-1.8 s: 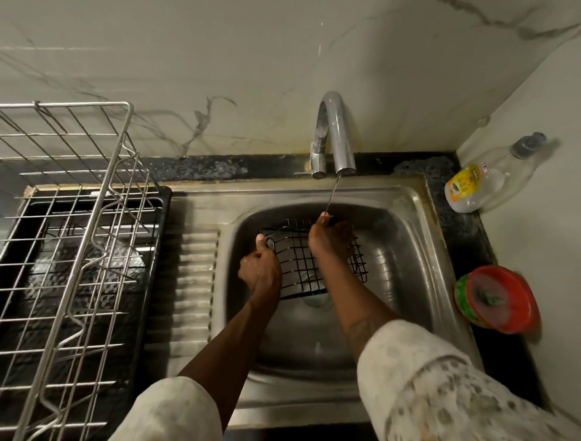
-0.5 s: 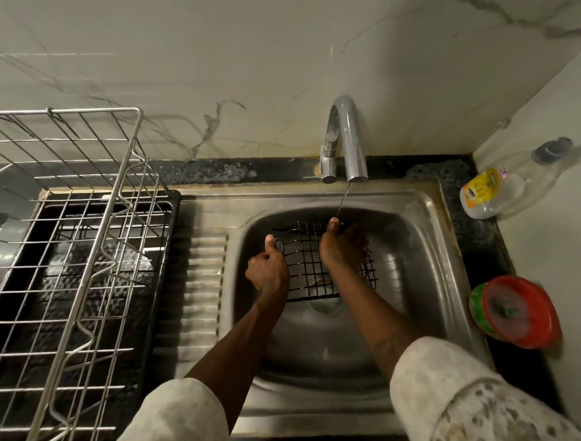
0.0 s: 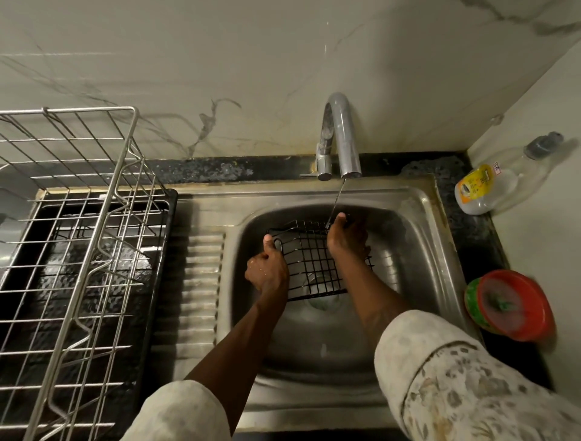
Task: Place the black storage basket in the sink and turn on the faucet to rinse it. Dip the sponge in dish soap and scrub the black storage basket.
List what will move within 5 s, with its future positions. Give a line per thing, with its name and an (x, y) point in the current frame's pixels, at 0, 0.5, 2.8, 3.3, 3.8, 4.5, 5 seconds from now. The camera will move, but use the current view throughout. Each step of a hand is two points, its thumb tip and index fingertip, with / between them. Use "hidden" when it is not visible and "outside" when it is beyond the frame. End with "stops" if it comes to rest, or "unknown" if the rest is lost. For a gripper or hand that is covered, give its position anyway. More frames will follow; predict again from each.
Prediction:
black wire basket: (318, 261) (316, 262) (324, 266) stops
small green sponge: (502, 304) (502, 304) (502, 304) (502, 304) (497, 300) (491, 294) (460, 283)
left hand: (266, 237)/(278, 263) (265, 241)/(275, 262) (328, 186)/(327, 177) (366, 220)/(366, 218) (491, 280)/(479, 275) (487, 298)/(491, 289) (494, 298)/(489, 289)
right hand: (344, 215)/(362, 221) (352, 232)/(369, 238) (370, 252)/(366, 259) (380, 248)/(377, 249) (504, 276)/(502, 270) (496, 302)/(492, 290) (497, 295)/(492, 292)

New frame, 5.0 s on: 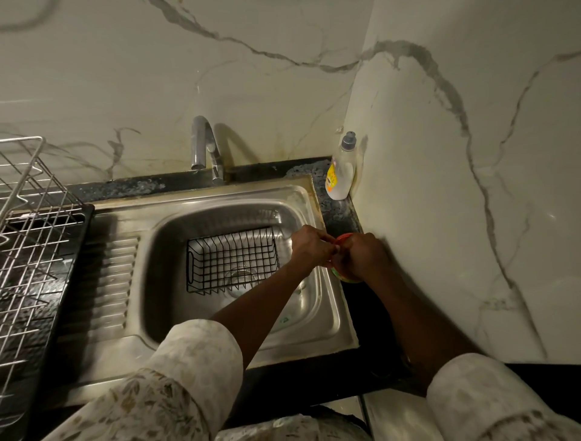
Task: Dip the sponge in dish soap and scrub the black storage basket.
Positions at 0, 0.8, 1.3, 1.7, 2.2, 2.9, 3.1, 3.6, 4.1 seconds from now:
black wire basket: (232, 261) (232, 261) (230, 260) (250, 257) (254, 258) stops
small green sponge: (317, 247) (278, 237) (225, 241) (210, 233) (229, 233) (248, 233) (220, 238) (271, 223) (224, 238)
left hand: (337, 252)/(335, 247) (267, 237)/(266, 237) (185, 246)/(186, 250) (195, 251)/(196, 259) (203, 249)/(201, 257) stops
right hand: (336, 249)/(339, 249) (281, 240)/(279, 235) (226, 243)/(228, 240) (211, 238)/(210, 229) (230, 237)/(228, 232) (243, 238)/(245, 232) (221, 237)/(220, 236) (270, 230)/(268, 227) (217, 241)/(218, 236)

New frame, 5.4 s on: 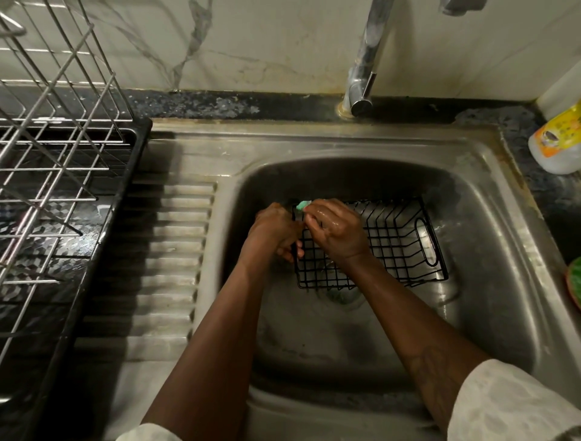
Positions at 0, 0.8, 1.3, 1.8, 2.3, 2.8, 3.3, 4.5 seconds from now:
small green sponge: (303, 206) (353, 215) (378, 219) (375, 211) (373, 204) (369, 195) (393, 198) (333, 232)
left hand: (306, 223)/(297, 238) (301, 235)/(300, 236) (297, 232)/(300, 227) (296, 235)/(301, 233) (293, 233)/(299, 232) (292, 228)/(296, 224) (289, 229)/(293, 225) (294, 228)/(296, 221)
right hand: (314, 209)/(310, 205) (317, 226)/(312, 231) (375, 222)/(381, 223) (314, 224)/(310, 236) (375, 212)/(374, 209) (372, 203)/(373, 189) (395, 206)/(393, 205) (328, 239)/(328, 236)

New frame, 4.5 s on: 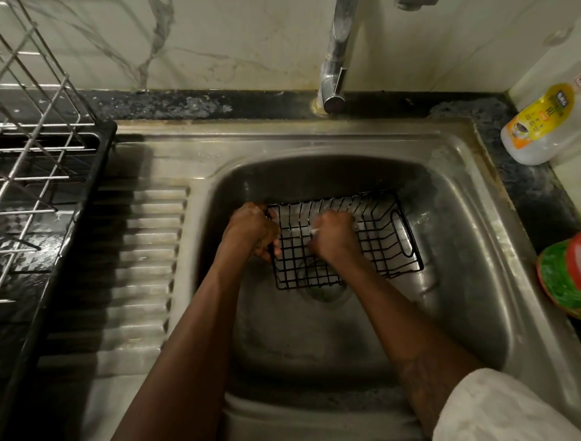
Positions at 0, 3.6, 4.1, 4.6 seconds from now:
small green sponge: (314, 230) hidden (344, 240) (338, 238)
left hand: (274, 228)/(276, 221) (280, 224)/(278, 220) (276, 230)/(264, 221) (276, 231)/(262, 218)
right hand: (310, 238)/(310, 234) (352, 273)/(341, 274) (350, 240)/(348, 239) (341, 241)/(336, 240)

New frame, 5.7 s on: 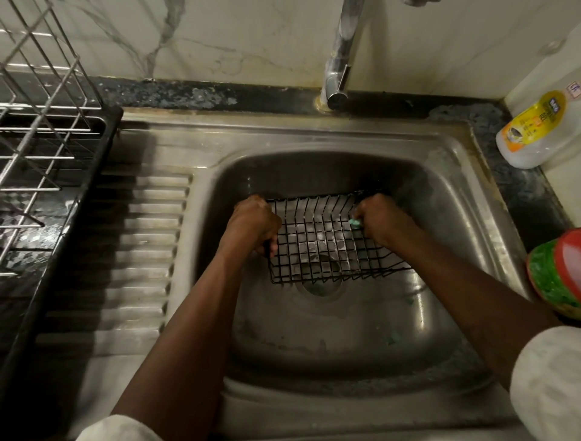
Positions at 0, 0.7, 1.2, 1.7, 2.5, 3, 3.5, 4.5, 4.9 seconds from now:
black wire basket: (338, 237) (339, 239) (333, 248) (336, 243) (349, 238) (351, 240) (357, 239) stops
small green sponge: (355, 223) hidden hidden hidden (291, 223) (289, 214) (287, 204) (291, 230) (292, 216)
left hand: (270, 223)/(272, 226) (274, 226)/(272, 226) (275, 226)/(271, 230) (277, 225)/(273, 227) (284, 226)/(282, 217) (280, 220)/(281, 223) (280, 221)/(293, 221) (282, 229)/(288, 217) (287, 229)/(290, 221)
right hand: (367, 224)/(355, 218) (371, 216)/(364, 215) (364, 249)/(358, 237) (347, 265)/(341, 251) (288, 228)/(288, 229) (296, 280)/(293, 278) (289, 208)/(284, 198) (295, 230)/(293, 235) (291, 216)/(290, 214)

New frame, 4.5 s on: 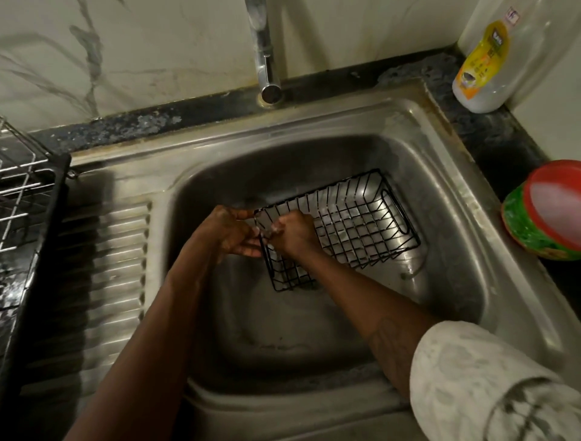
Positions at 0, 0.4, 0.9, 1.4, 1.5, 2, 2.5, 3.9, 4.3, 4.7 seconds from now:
black wire basket: (336, 229) (336, 228) (337, 229) (337, 230) (337, 230) (338, 229) (339, 229) (339, 236) (338, 237) (336, 251)
small green sponge: (269, 231) (264, 217) (267, 225) (266, 241) (266, 259) (266, 236) (270, 250) (272, 265) (271, 264) (271, 232)
left hand: (256, 232)/(262, 218) (262, 231)/(264, 223) (254, 227)/(259, 219) (252, 221)/(252, 216) (254, 208)/(255, 211) (254, 219)/(258, 195) (257, 224)/(261, 218) (261, 232)/(267, 221) stops
right hand: (273, 230)/(272, 235) (263, 217)/(262, 216) (270, 224)/(267, 222) (266, 245)/(267, 239) (267, 263)/(267, 257) (271, 246)/(267, 234) (272, 252)/(269, 244) (273, 261)/(275, 261) (273, 262)/(271, 260) (273, 232)/(272, 227)

